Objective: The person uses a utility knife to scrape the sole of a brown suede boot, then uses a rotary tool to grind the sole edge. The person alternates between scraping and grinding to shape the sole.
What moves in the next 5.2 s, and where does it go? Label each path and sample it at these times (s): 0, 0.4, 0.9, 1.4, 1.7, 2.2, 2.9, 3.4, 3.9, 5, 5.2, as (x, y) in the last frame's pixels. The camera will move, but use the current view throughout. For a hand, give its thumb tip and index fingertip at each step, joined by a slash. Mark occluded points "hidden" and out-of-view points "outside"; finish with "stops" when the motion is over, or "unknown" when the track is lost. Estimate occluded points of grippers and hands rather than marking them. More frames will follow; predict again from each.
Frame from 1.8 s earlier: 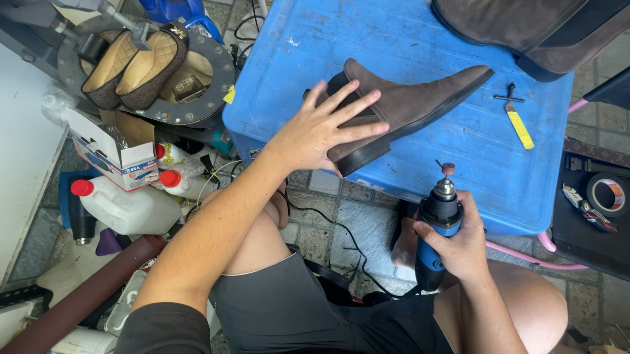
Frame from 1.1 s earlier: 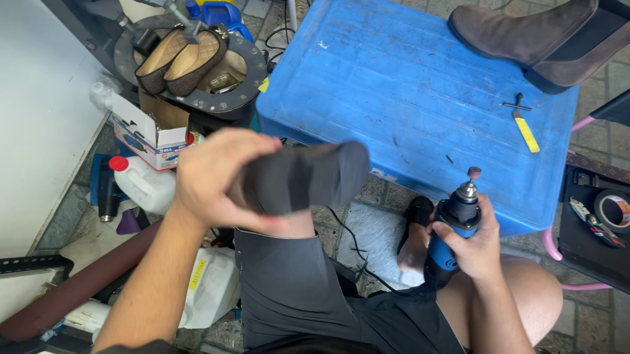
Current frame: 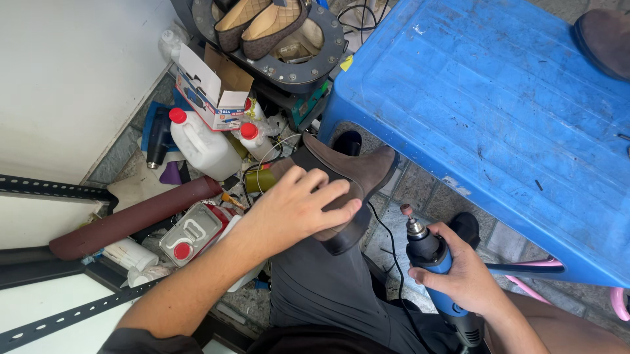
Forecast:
brown suede boot: (340, 187) (314, 182) (316, 186) (354, 178) (354, 184) (348, 178) stops
blue rotary tool: (440, 275) (435, 271) (438, 264) (437, 271) (434, 273) (421, 266) (416, 266) (417, 267) (414, 276) (421, 260) (421, 260)
left hand: (327, 215)/(353, 204) (296, 214)/(317, 196) (298, 218)/(321, 200) (346, 202)/(365, 192) (334, 207)/(360, 193) (335, 213)/(367, 192) (337, 212)/(368, 190) (336, 215)/(367, 190) (335, 215)/(366, 190) (334, 215)/(363, 195) (334, 215)/(363, 195)
right hand: (412, 274)/(419, 245) (409, 271)/(417, 243) (411, 261)/(419, 235) (410, 266)/(422, 236) (405, 270)/(416, 238) (392, 265)/(403, 232) (388, 269)/(398, 240) (387, 269)/(399, 240) (383, 274)/(394, 245) (392, 257)/(404, 229) (392, 256)/(404, 228)

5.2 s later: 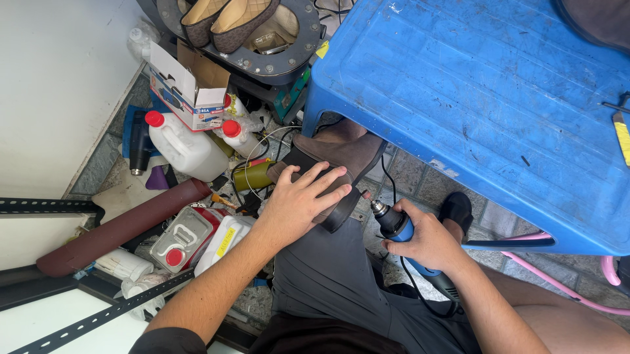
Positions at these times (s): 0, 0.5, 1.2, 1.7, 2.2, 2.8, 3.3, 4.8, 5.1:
blue rotary tool: (411, 246) (409, 244) (406, 247) (411, 239) (410, 236) (411, 239) (406, 245) (400, 255) (400, 256)
right hand: (383, 245)/(393, 216) (382, 245)/(390, 217) (380, 251)/(387, 223) (385, 242)/(392, 213) (384, 240)/(392, 212) (383, 241)/(392, 214) (379, 249)/(388, 220) (373, 261)/(383, 232) (374, 262)/(384, 231)

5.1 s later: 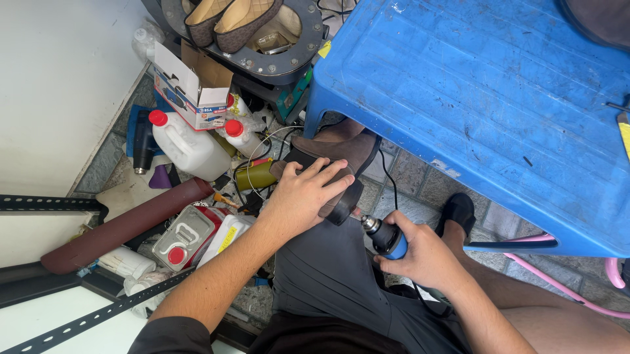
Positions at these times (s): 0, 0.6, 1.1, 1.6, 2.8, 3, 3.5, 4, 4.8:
brown suede boot: (330, 169) (329, 169) (331, 169) (331, 169) (332, 170) (334, 170) (332, 193) (328, 208) (334, 206)
blue rotary tool: (402, 256) (399, 259) (409, 247) (398, 259) (405, 252) (400, 258) (466, 271) (457, 268) (452, 272)
left hand: (325, 213)/(349, 179) (328, 214)/(349, 178) (325, 215)/(349, 177) (340, 218)/(348, 177) (327, 215)/(349, 177) (331, 216)/(350, 175) (313, 226)/(346, 177) (321, 242)/(346, 202) (325, 233)/(359, 201)
right hand: (376, 261)/(386, 231) (373, 264)/(382, 235) (382, 251)/(393, 222) (376, 265)/(379, 233) (381, 258)/(389, 228) (375, 267)/(382, 236) (439, 266)/(452, 235) (427, 273)/(440, 235) (418, 279)/(430, 241)

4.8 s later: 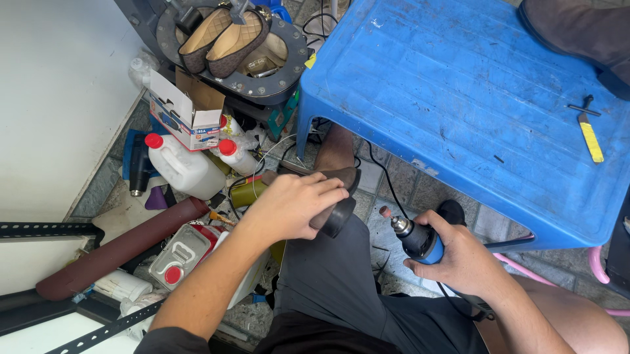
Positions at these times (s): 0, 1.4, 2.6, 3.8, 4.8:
brown suede boot: (320, 199) (340, 176) stops
blue rotary tool: (435, 256) (438, 247) (430, 238) (421, 247) (425, 241)
left hand: (313, 225)/(343, 192) (336, 220)/(364, 174) (342, 217)/(368, 174) (340, 217)/(365, 176) (342, 197)/(361, 173)
right hand: (404, 265)/(413, 228) (408, 252)/(413, 212) (401, 246)/(407, 210) (391, 253)/(403, 222) (398, 246)/(410, 212)

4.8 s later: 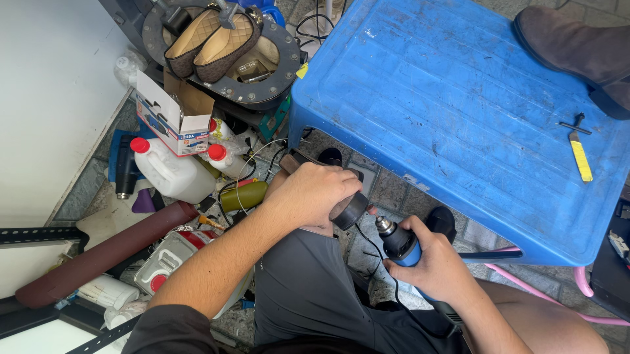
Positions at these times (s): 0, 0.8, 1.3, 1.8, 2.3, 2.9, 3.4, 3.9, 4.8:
blue rotary tool: (413, 262) (411, 262) (411, 261) (413, 256) (402, 268) (402, 266) (399, 269) (450, 273) (437, 271)
left hand: (331, 215)/(351, 191) (328, 222)/(352, 192) (327, 227)/(350, 193) (327, 228)/(352, 193) (325, 228)/(352, 193) (325, 227)/(351, 192) (325, 224)/(353, 187) (341, 207)/(356, 163) (388, 160)/(371, 136)
right hand: (387, 266)/(399, 232) (383, 264)/(395, 233) (383, 264)/(394, 234) (383, 260)/(395, 231) (378, 278)/(384, 242) (377, 273)/(387, 241) (376, 276)/(386, 246) (430, 265)/(443, 235) (417, 264)/(431, 239)

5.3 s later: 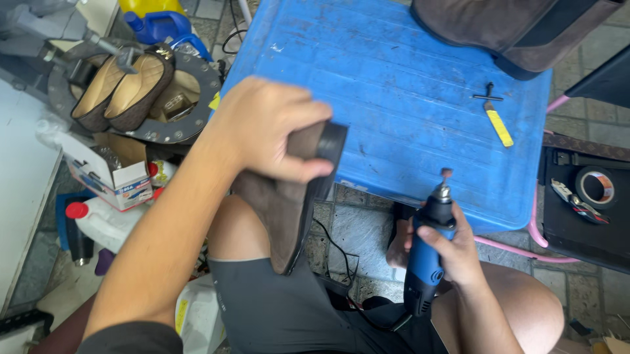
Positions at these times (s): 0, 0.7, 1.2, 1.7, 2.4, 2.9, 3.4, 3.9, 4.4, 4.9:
brown suede boot: (285, 192) (326, 249) (328, 246) (298, 213) (291, 213) (295, 212) (296, 213) (283, 226) (312, 266) (317, 280)
blue rotary tool: (429, 251) (438, 184) (423, 196) (436, 148) (448, 133) (454, 128) (447, 133) stops
yellow-handled utility knife: (498, 126) (498, 126) (498, 126) (498, 126) (498, 126) (498, 126) (489, 128) (505, 165) (435, 224) (381, 269)
left hand: (323, 167)/(318, 119) (361, 289)/(415, 229) (361, 278)/(404, 244) (324, 242)/(310, 191) (315, 242)/(296, 197) (318, 240)/(299, 194) (322, 238)/(304, 194) (316, 259)/(301, 212) (342, 266)/(296, 229) (338, 226)/(361, 229)
right hand: (420, 230)/(425, 204) (434, 142)/(418, 152) (410, 157)/(402, 161) (406, 142)/(432, 118) (417, 139)/(442, 103) (450, 128)/(454, 114) (482, 145)/(498, 125) (492, 174)/(484, 177) (341, 275)/(332, 234) (355, 282)/(375, 273)

